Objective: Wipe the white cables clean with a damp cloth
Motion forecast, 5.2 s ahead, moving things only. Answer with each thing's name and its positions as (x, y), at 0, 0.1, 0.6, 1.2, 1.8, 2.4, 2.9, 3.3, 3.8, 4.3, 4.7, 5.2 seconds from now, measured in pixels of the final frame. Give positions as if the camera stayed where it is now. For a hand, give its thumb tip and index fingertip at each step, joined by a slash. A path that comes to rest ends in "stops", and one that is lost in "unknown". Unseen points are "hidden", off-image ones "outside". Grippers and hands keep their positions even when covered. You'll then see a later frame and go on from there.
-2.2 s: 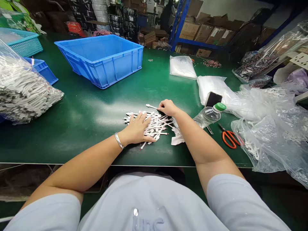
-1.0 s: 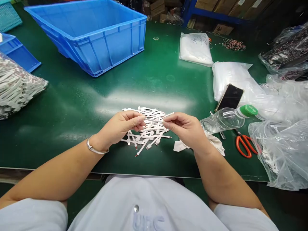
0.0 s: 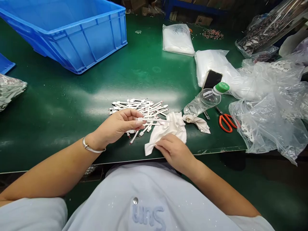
large white cloth: (167, 130) (162, 132) (164, 136) stops
small off-white rag: (197, 123) (197, 123) (185, 119) (195, 119) (194, 129) (175, 141) (247, 108) (232, 78) (226, 112) (245, 81) (160, 134) (173, 134)
clear bottle with green cap: (205, 101) (205, 101) (205, 101) (205, 101) (205, 101) (205, 101) (205, 101) (203, 100) (232, 89) (211, 97) (207, 95) (207, 95)
short white cable: (151, 120) (150, 122) (158, 135) (158, 134) hidden hidden (161, 138) (160, 133) (160, 133) (158, 133) (153, 132) (158, 132)
left hand: (145, 122)/(141, 119) (148, 124)/(143, 121) (153, 143)/(153, 138) (152, 138)/(151, 136) (194, 138)/(188, 140) (179, 126)/(170, 130) (167, 120)/(162, 124) (154, 134)/(152, 136) (153, 136)/(151, 137) (151, 136)/(149, 137) (151, 135)/(149, 138) (150, 136)/(146, 140)
right hand: (157, 146)/(155, 148) (149, 160)/(144, 157) (181, 119)/(182, 119) (199, 119)/(197, 120) (204, 125)/(196, 128) (175, 147)/(175, 146) (246, 99)/(248, 101) (206, 91)/(219, 83) (232, 91)/(234, 98) (220, 86)/(233, 81) (166, 137)/(160, 142) (180, 137)/(178, 144)

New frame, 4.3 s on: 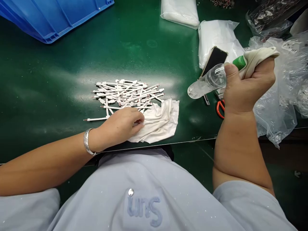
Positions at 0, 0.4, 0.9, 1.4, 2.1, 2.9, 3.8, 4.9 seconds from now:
small off-white rag: (257, 58) (153, 121) (167, 121) (170, 123) (194, 105) (150, 124) (169, 124) (188, 116)
short white cable: (152, 120) (145, 119) (152, 119) (152, 120) (154, 119) (145, 120) (154, 120) (160, 123)
right hand: (227, 65)/(242, 57) (160, 125)/(154, 130) (174, 124)/(172, 132) (182, 126)/(175, 130) (192, 108)/(190, 110) (156, 124)/(158, 132) (177, 127)/(174, 134) (188, 119)/(184, 117)

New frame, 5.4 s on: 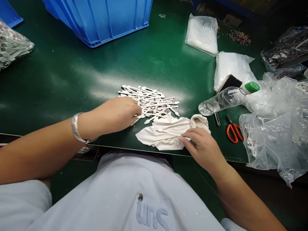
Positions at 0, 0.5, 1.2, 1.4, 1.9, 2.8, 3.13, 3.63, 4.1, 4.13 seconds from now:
small off-white rag: (199, 123) (199, 123) (199, 123) (199, 123) (199, 123) (200, 120) (216, 127) (203, 154) (210, 157) (212, 158)
short white cable: (129, 107) (144, 93) (168, 123) (171, 126) (174, 131) (167, 138) (164, 140) hidden hidden hidden
right hand: (182, 138)/(182, 137) (163, 127)/(164, 107) (180, 130)/(178, 128) (184, 129)/(180, 133) (184, 137)/(186, 132) (191, 120)/(195, 123) (230, 125)/(224, 127) (228, 155)/(207, 149) (241, 169)/(219, 151) (247, 169)/(222, 147)

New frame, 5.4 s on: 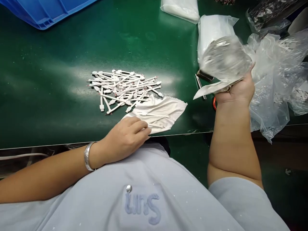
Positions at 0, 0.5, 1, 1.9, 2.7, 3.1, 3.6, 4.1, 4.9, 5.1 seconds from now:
small off-white rag: (217, 87) (232, 37) (161, 125) (166, 125) (176, 125) (171, 125) (170, 125) (182, 126) (159, 127) (151, 128)
clear bottle with green cap: (226, 59) (197, 63) stops
short white cable: (155, 126) (156, 126) (153, 124) (155, 124) (151, 124) (152, 124) (153, 124) (153, 126) (147, 127) (143, 128)
left hand: (148, 136)/(150, 132) (149, 141)/(152, 130) (150, 140)/(151, 130) (148, 138)/(152, 131) (134, 123)/(140, 120) (137, 125)/(139, 123) (141, 122)/(139, 125) (136, 134)/(143, 132) (139, 136)/(141, 133) (139, 135)/(141, 133)
right hand: (254, 60)/(247, 58) (209, 47)/(221, 45) (165, 128)/(160, 132) (168, 130)/(165, 134) (178, 128)/(170, 129) (172, 129)/(168, 130) (171, 127)/(166, 129) (183, 129)/(175, 131) (162, 129)/(158, 133) (158, 129)/(156, 133)

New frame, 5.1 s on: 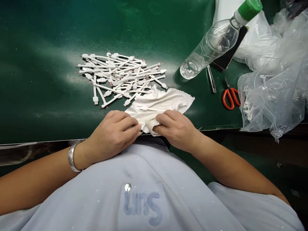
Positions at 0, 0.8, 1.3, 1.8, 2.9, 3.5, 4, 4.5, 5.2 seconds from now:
small off-white rag: (152, 126) (150, 127) (153, 126) (159, 125) (149, 127) (151, 126) (179, 108) (182, 108) (182, 109)
short white cable: (154, 109) (154, 109) (154, 109) (154, 109) (154, 109) (154, 109) (155, 101) (95, 89) outside
short white cable: (143, 124) (142, 125) (143, 123) (146, 123) (141, 124) (142, 121) (156, 110) (99, 96) outside
left hand: (138, 132)/(140, 130) (138, 132)/(141, 130) (139, 132)/(141, 130) (139, 132)/(141, 130) (139, 124)/(139, 123) (140, 124)/(138, 124) (134, 111)/(137, 114) (127, 104)/(128, 109) outside
right hand: (159, 126)/(157, 130) (158, 127)/(158, 131) (159, 125)/(160, 130) (161, 124)/(162, 130) (156, 126)/(151, 129) (157, 126)/(153, 130) (184, 114)/(173, 112) (181, 114)/(173, 113) (181, 114)/(172, 113)

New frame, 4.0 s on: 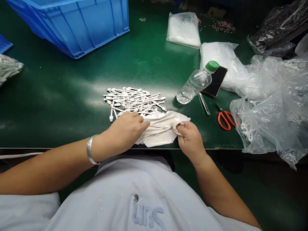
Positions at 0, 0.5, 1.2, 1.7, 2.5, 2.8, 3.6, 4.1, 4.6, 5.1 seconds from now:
small off-white rag: (177, 127) (181, 127) (180, 127) (180, 127) (179, 125) (180, 125) (179, 125) (181, 119) (180, 117) (178, 114)
short white cable: (156, 120) (112, 110) (57, 97) (52, 97) stops
short white cable: (158, 127) (116, 115) (60, 99) (54, 99) stops
bunch of white cables: hidden hidden hidden hidden (163, 104) (164, 107) (164, 92) (155, 60) (139, 81) (125, 93)
left hand: (140, 128)/(142, 130) (135, 122)/(135, 126) (53, 103)/(53, 101) (115, 96)/(120, 89) (157, 104)/(162, 96) (158, 109)/(161, 107) (161, 99)/(158, 98) (163, 56)/(161, 55) (151, 74)/(149, 78) (131, 88)/(135, 94)
right hand: (183, 132)/(173, 130) (181, 133)/(173, 131) (180, 133)/(173, 131) (181, 132)/(173, 129) (183, 132)/(173, 129) (183, 132)/(173, 130) (181, 131)/(172, 128) (173, 125)/(180, 129) (127, 89)/(130, 97) (130, 97)/(135, 108)

